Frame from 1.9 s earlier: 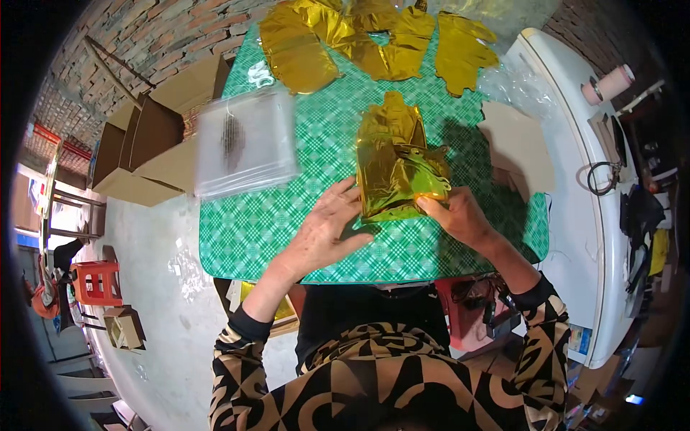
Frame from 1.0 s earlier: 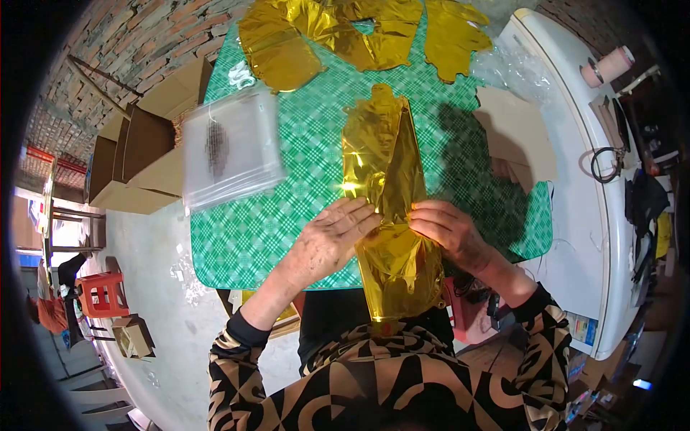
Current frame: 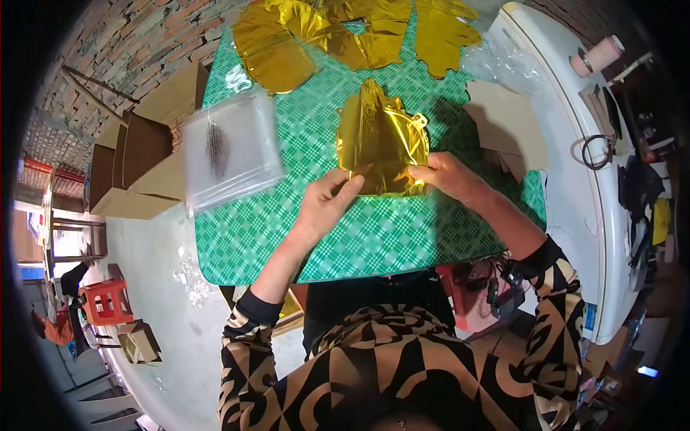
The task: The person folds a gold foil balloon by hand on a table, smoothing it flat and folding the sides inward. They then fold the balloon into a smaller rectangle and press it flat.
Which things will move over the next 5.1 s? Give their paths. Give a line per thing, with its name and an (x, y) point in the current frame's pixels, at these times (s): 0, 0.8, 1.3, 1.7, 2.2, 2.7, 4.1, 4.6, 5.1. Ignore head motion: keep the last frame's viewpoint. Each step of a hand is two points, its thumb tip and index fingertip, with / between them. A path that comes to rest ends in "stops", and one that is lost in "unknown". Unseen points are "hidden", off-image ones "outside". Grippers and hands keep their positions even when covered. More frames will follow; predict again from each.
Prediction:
gold foil balloon: (383, 151) (382, 143) (381, 145) (384, 182) (381, 228) (384, 227) (390, 225) (382, 223) (380, 202)
left hand: (360, 183)/(356, 189) (345, 175)/(330, 157) (353, 168)/(355, 173) (357, 240)/(358, 230) (356, 274)/(370, 253) (366, 274)/(397, 256) (370, 278)/(383, 262) (368, 273)/(388, 246) (428, 265)/(428, 227)
right hand: (406, 170)/(412, 182) (406, 163)/(416, 176) (406, 172)/(412, 177) (418, 228)/(412, 208) (416, 265)/(405, 259) (414, 266)/(405, 258) (420, 269)/(401, 259) (429, 251)/(408, 238) (441, 262)/(438, 223)

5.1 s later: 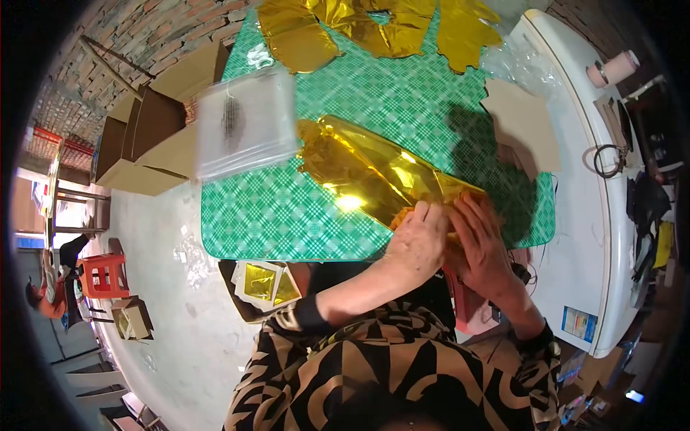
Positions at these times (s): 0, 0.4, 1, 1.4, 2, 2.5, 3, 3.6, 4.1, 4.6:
gold foil balloon: (394, 185) (399, 185) (378, 201) (379, 202) (382, 182) stops
left hand: (437, 255)/(439, 216) (368, 158)/(366, 125) (340, 235)/(333, 196) (353, 221)/(365, 192) (374, 191)/(373, 161) (381, 165)/(383, 129) (388, 167)/(393, 133) (392, 174)/(395, 137) (394, 174)/(389, 130) (392, 172)/(394, 134)
right hand: (450, 252)/(451, 210) (451, 247)/(444, 220) (416, 146)/(398, 132) (414, 223)/(403, 195) (418, 197)/(407, 166) (413, 224)/(410, 185) (401, 223)/(394, 185) (397, 208)/(402, 162) (409, 176)/(412, 137) (395, 202)/(400, 170)

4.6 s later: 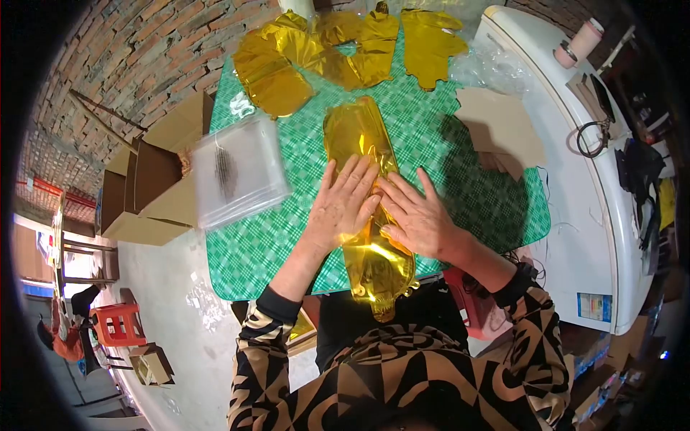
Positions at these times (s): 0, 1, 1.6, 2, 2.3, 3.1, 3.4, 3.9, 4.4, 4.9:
right hand: (385, 227)/(385, 196) outside outside outside outside (404, 230)/(394, 203) (398, 248)/(391, 214) (398, 225)/(397, 189) (386, 200)/(384, 169) (386, 202)/(381, 169)

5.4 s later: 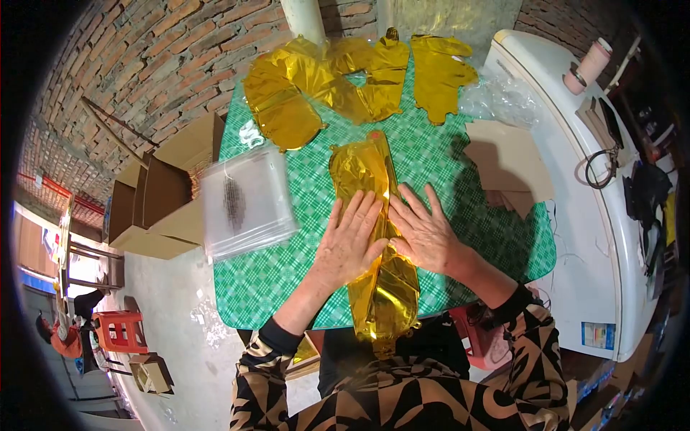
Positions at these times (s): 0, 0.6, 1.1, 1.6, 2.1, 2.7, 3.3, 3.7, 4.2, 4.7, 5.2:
gold foil balloon: (375, 242) (376, 243) (375, 242) (375, 241) (375, 241) (377, 242) (375, 251) (375, 250) (375, 253) (378, 278) (385, 280)
left hand: (385, 240)/(379, 200) (372, 219)/(382, 192) (382, 215)/(384, 184) (389, 219)/(384, 183) (390, 220)/(384, 183) (390, 219)/(385, 182) (388, 218)/(386, 183) (389, 219)/(386, 184) (390, 224)/(389, 188) (394, 263)/(396, 225) (383, 254)/(395, 226)
right hand: (391, 242)/(391, 207) (392, 242)/(391, 206) (392, 243)/(391, 207) (395, 239)/(392, 199) (394, 220)/(388, 184) (389, 174)/(383, 148) (396, 318)/(375, 273) (380, 338)/(354, 295) (409, 317)/(389, 305) (397, 318)/(381, 307) (393, 310)/(379, 296)

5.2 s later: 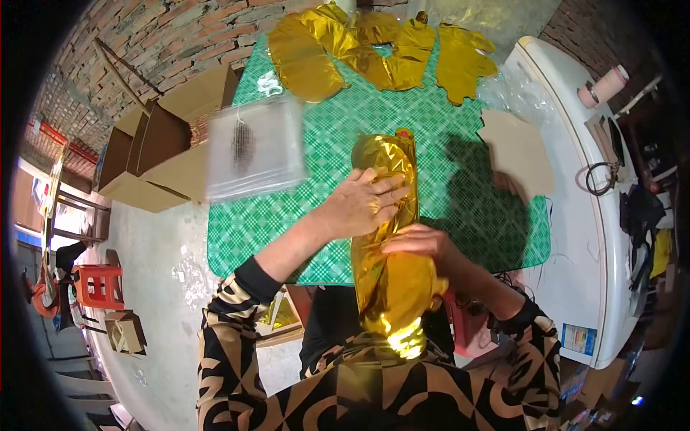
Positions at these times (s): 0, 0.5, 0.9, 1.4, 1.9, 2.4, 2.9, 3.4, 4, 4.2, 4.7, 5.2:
gold foil balloon: (391, 239) (392, 176) (392, 177) (391, 177) (390, 171) (391, 170) (390, 167) (393, 166) (391, 165) (391, 164) (392, 165) (401, 153)
left hand: (392, 213)/(405, 189) (388, 210)/(405, 186) (385, 204)/(400, 172) (359, 235)/(367, 218) (363, 212)/(359, 217) (363, 214)/(366, 205) (352, 215)/(352, 204) (357, 202)/(351, 203) (356, 200)/(350, 191) (357, 192)/(349, 183) (359, 186)/(350, 186) (355, 203)/(353, 193)
right hand: (398, 270)/(386, 253) (398, 200)/(393, 201) (397, 203)/(390, 195) (395, 195)/(391, 197) (411, 195)/(408, 186) (412, 223)/(424, 198) (415, 218)/(424, 201) (415, 212)/(425, 200) (413, 206)/(422, 197) (411, 207)/(421, 197) (413, 206)/(423, 197) (420, 218)/(424, 205)

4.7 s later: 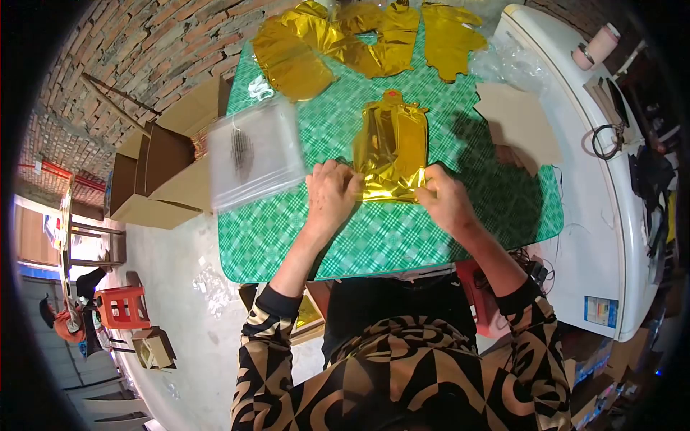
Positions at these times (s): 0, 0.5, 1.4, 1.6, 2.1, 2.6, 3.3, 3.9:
gold foil balloon: (390, 151) (397, 138) (393, 211) (392, 213) (368, 211) (373, 210) (396, 204) (390, 201)
left hand: (360, 177)/(352, 178) (358, 194)/(355, 185) (365, 226)/(359, 196) (362, 235)/(334, 189) (320, 235)/(299, 204) (361, 239)/(354, 215) stops
right hand: (417, 190)/(426, 180) (425, 202)/(428, 188) (408, 224)/(403, 207) (381, 223)/(367, 202) (386, 240)/(383, 198) (414, 220)/(414, 205) (461, 237)/(465, 220) (404, 254)/(404, 220)

